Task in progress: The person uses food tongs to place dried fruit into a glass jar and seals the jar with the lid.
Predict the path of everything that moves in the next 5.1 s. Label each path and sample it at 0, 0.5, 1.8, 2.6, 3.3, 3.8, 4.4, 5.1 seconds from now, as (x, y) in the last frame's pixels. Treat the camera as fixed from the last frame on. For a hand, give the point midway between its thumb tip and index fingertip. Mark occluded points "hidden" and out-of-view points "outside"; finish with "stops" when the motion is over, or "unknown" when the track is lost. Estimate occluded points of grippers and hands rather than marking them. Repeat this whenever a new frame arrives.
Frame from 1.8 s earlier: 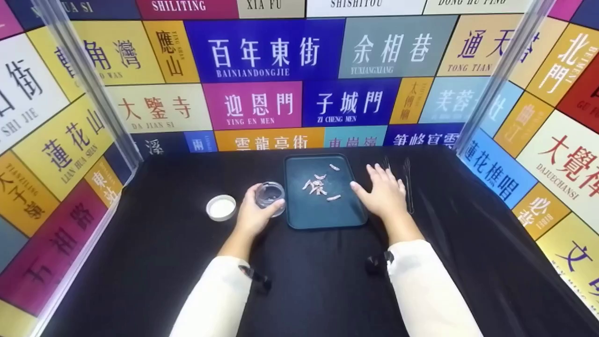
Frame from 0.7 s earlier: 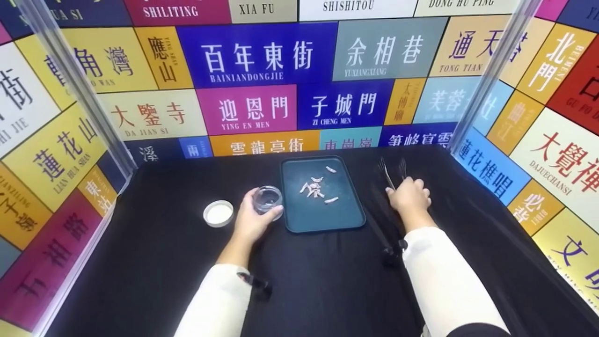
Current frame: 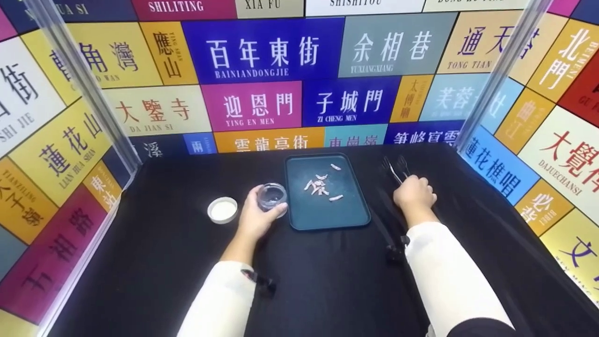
metal food tongs with black tips: (401, 175) (390, 173) (344, 193) (343, 192) (344, 191) (342, 186) (334, 185) (329, 188)
right hand: (411, 183) (403, 172) (360, 192) (357, 192) (359, 191) (355, 187) (347, 186) (342, 188)

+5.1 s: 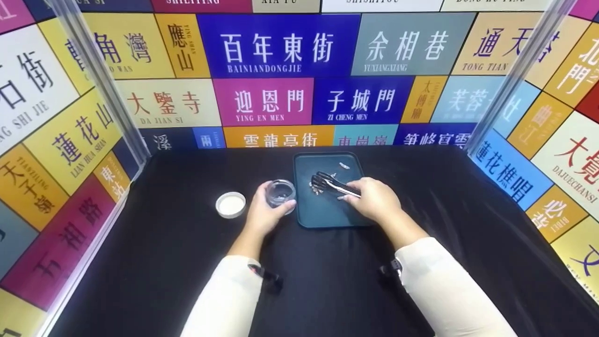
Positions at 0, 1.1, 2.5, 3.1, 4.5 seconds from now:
metal food tongs with black tips: (339, 186) (338, 186) (312, 187) (309, 188) (330, 178)
pale dried fruit strip: (318, 186) (318, 185) (285, 184) (282, 186) hidden
right hand: (351, 187) (351, 187) (324, 187) (322, 187) (343, 178)

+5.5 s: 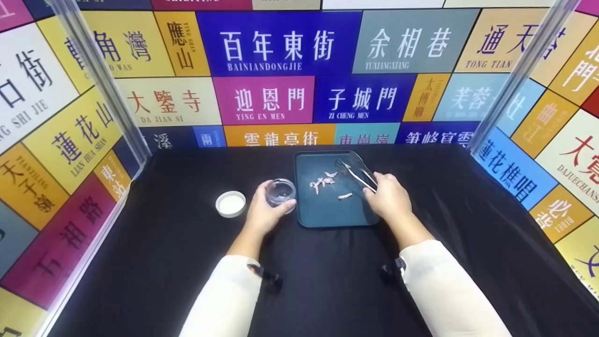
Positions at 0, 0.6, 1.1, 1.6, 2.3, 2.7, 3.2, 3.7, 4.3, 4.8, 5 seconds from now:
metal food tongs with black tips: (360, 176) (364, 174) (360, 173) (361, 172) (362, 170) (359, 168) (350, 167) (339, 168) (328, 173) (319, 177) (314, 180)
right hand: (377, 176) (378, 174) (375, 173) (374, 172) (374, 171) (372, 170) (364, 169) (353, 170) (342, 175) (333, 178) (329, 181)

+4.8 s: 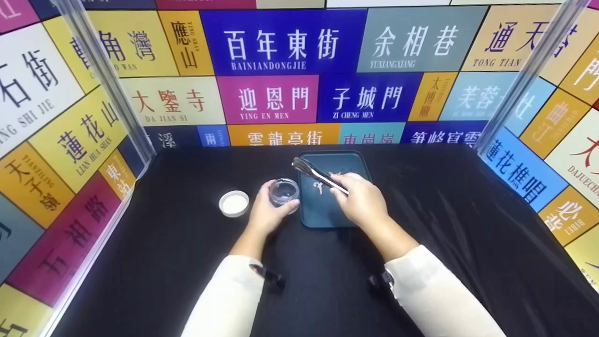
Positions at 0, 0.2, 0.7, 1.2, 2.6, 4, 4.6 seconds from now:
metal food tongs with black tips: (323, 177) (317, 180) (311, 186) (311, 184) (351, 177) (354, 181) (349, 176)
right hand: (337, 178) (332, 181) (326, 186) (328, 184) (369, 178) (368, 182) (363, 177)

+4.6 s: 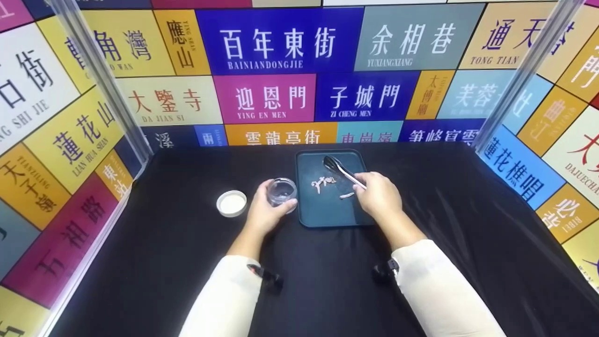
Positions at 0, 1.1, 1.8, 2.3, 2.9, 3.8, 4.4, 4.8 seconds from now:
metal food tongs with black tips: (347, 175) (314, 181) (308, 187) (313, 182) (344, 186) (367, 198) (371, 198) (373, 197)
pale dried fruit strip: (329, 166) (286, 174) (281, 181) hidden hidden hidden hidden hidden
right hand: (361, 176) (328, 182) (323, 187) (329, 182) (359, 186) (386, 200) stops

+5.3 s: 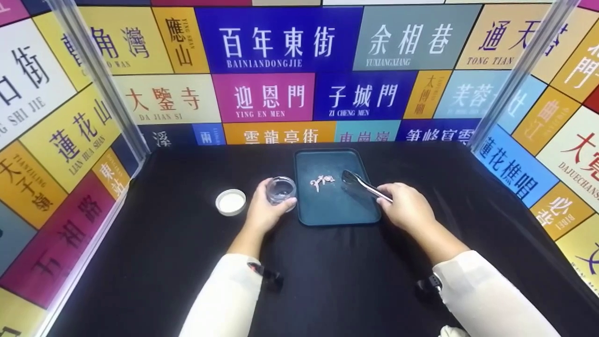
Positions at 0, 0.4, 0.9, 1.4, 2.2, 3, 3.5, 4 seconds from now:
metal food tongs with black tips: (369, 187) (361, 185) (344, 181) (327, 181) (308, 183) (305, 185) (313, 178) (340, 174)
pale dried fruit strip: (348, 180) (341, 177) (323, 174) (304, 172) (283, 174) (279, 180) hidden hidden
right hand: (385, 191) (377, 188) (360, 184) (341, 183) (322, 183) (319, 186) (327, 179) (355, 176)

